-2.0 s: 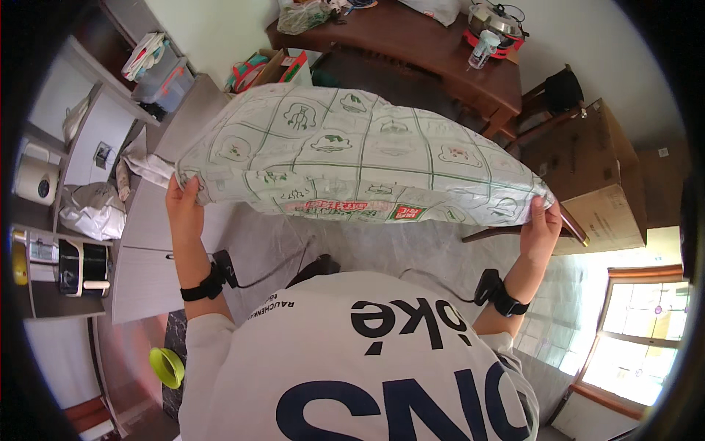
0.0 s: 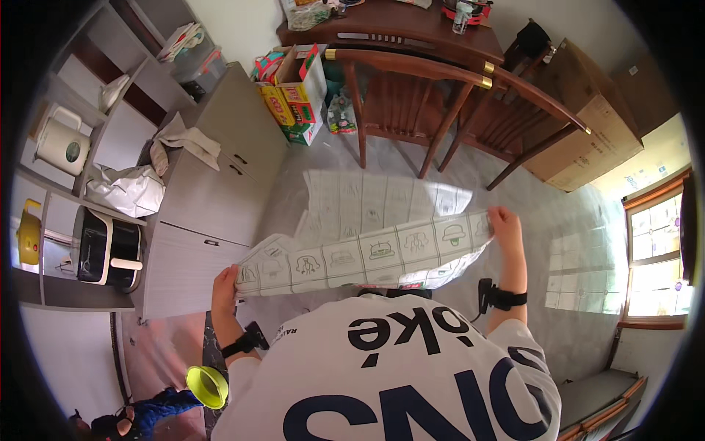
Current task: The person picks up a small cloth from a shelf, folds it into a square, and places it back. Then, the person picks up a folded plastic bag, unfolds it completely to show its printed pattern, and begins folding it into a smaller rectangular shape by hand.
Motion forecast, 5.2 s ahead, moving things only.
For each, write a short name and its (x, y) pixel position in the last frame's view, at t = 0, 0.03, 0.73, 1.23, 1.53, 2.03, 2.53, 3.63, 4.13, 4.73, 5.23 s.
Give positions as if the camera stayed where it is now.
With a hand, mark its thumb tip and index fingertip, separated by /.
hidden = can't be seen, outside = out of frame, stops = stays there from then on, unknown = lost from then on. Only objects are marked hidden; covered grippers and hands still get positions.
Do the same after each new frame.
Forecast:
white plastic sheet with green printed pattern: (369, 245) (366, 246) (361, 251) (349, 244) (337, 237) (316, 209) (335, 153) (296, 151) (295, 153) (307, 136) (305, 136)
left hand: (239, 265)/(244, 272) (234, 268)/(241, 273) (219, 246)/(222, 238) (215, 248)/(211, 236) (198, 247)/(193, 237) (194, 203)/(185, 196) (323, 137)/(318, 126) (199, 132)/(203, 126) (179, 144)/(183, 139) (177, 160)/(179, 159) (177, 164)/(175, 160)
right hand: (489, 213)/(489, 223) (491, 207)/(489, 218) (535, 193)/(530, 187) (536, 196)/(532, 193) (522, 174)/(514, 177) (448, 145)/(445, 145) (346, 130)/(344, 122) (414, 184)/(408, 179) (408, 176)/(407, 173) (425, 118)/(424, 117) (434, 123)/(437, 123)

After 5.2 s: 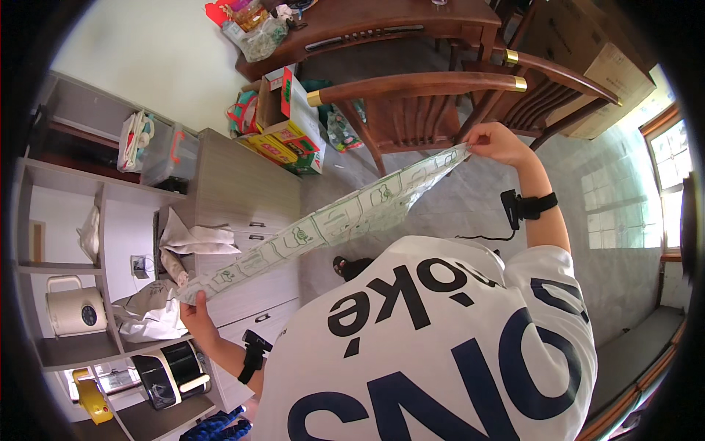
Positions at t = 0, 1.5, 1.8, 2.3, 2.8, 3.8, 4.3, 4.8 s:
white plastic sheet with green printed pattern: (331, 226) (323, 246) (309, 260) (298, 275) (278, 295) (319, 320) (292, 321) (286, 320)
left hand: (200, 292)/(195, 284) (158, 288)/(157, 279) (150, 305)/(146, 296) (156, 340)/(156, 334) (156, 376)/(153, 369) (303, 333)/(287, 299) (293, 318)/(294, 306) (275, 302)/(274, 291)
right hand: (472, 150)/(476, 149) (485, 167)/(485, 165) (467, 195)/(463, 191) (424, 234)/(422, 234) (390, 237)/(381, 225) (300, 320)/(290, 318) (298, 315)/(286, 305) (288, 294)/(285, 285)

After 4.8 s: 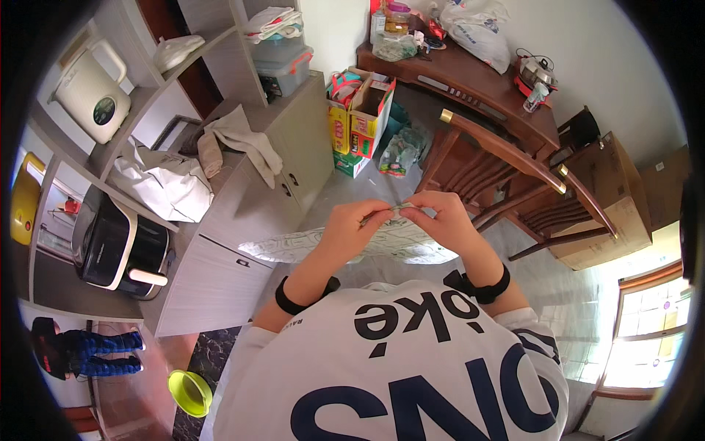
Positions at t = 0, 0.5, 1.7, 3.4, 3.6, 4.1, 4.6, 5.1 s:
white plastic sheet with green printed pattern: (380, 240) (367, 257) (403, 304) (464, 260) (467, 250) (483, 261) (516, 270) (493, 270)
left hand: (389, 216)/(387, 209) (328, 250)/(329, 243) (283, 266)/(285, 260) (283, 169)/(288, 164) (279, 157)/(283, 152) (334, 160)/(328, 155) (510, 238)/(506, 234) (483, 232)/(487, 218)
right hand: (407, 215)/(406, 208) (414, 230)/(413, 224) (574, 255)/(572, 245) (608, 265)/(604, 260) (606, 259)/(602, 255) (561, 238)/(560, 236) (541, 241)/(547, 233) (523, 250)/(527, 237)

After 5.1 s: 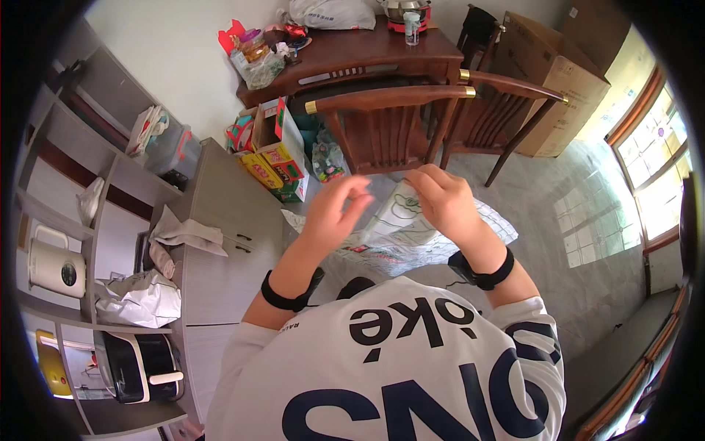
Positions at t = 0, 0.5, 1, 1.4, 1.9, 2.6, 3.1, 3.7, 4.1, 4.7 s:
white plastic sheet with green printed pattern: (399, 232) (388, 249) (341, 287) (347, 311) (301, 316) (281, 336) (283, 338) (275, 330) (276, 322) (300, 301)
left hand: (368, 200)/(364, 184) (343, 256)/(327, 252) (278, 264)/(276, 263) (254, 253)/(253, 251) (229, 253)/(220, 236) (269, 298)/(267, 288) (252, 296)/(250, 290) (242, 297)/(232, 284) (240, 286)/(240, 282) (241, 273)/(240, 269)
right hand: (424, 189)/(413, 176) (407, 212)/(393, 198) (426, 278)/(411, 272) (552, 334)/(558, 324) (451, 327)/(449, 321) (392, 346)/(361, 341) (419, 351)/(409, 345) (435, 332)/(430, 326) (431, 314)/(425, 309) (491, 258)/(487, 249)

